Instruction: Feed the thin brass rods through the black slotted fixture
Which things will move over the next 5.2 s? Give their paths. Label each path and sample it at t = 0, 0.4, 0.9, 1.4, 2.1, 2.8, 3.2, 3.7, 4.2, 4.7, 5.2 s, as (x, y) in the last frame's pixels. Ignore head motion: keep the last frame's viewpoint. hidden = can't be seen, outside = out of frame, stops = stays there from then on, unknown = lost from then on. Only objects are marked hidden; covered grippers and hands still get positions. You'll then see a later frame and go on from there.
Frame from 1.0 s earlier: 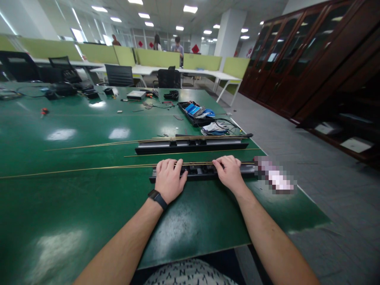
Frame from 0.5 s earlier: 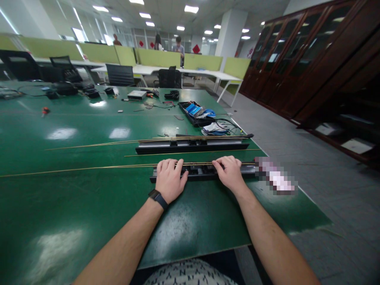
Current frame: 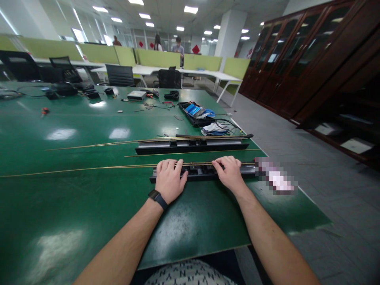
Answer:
thin brass rod: (186, 164) (187, 164) (188, 164) (188, 164) (189, 164) (191, 164) (191, 164) (192, 163) stops

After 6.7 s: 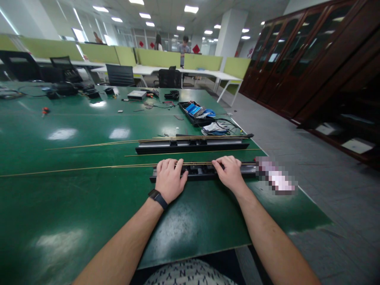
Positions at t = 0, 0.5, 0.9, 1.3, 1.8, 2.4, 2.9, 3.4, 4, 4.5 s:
thin brass rod: (197, 163) (198, 163) (199, 163) (200, 163) (200, 163) (201, 163) (202, 164) (203, 163) stops

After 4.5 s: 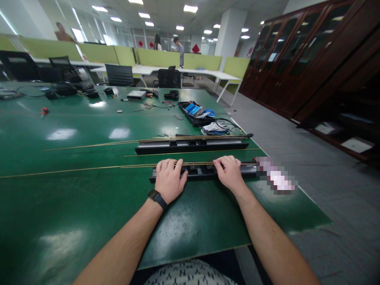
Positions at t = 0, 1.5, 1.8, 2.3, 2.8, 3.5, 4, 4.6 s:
thin brass rod: (205, 163) (207, 163) (207, 163) (209, 163) (210, 162) (211, 163) stops

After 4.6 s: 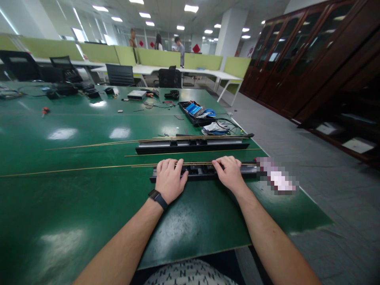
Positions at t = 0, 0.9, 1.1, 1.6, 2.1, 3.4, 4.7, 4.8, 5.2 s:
thin brass rod: (214, 163) (215, 164) (215, 163) (216, 163) (217, 163) (219, 163) (221, 163) stops

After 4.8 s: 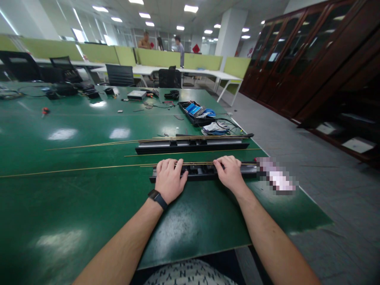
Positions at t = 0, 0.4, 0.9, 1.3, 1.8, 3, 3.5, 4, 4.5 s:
thin brass rod: (221, 163) (221, 162) (222, 162) (223, 162) (224, 162) (226, 163) (228, 163) stops

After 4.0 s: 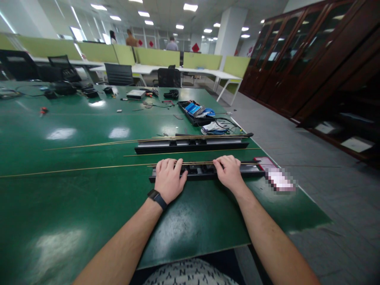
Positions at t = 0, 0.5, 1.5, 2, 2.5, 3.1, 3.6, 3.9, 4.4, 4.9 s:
thin brass rod: (229, 162) (229, 162) (231, 162) (232, 162) (233, 162) (234, 162) (235, 162) stops

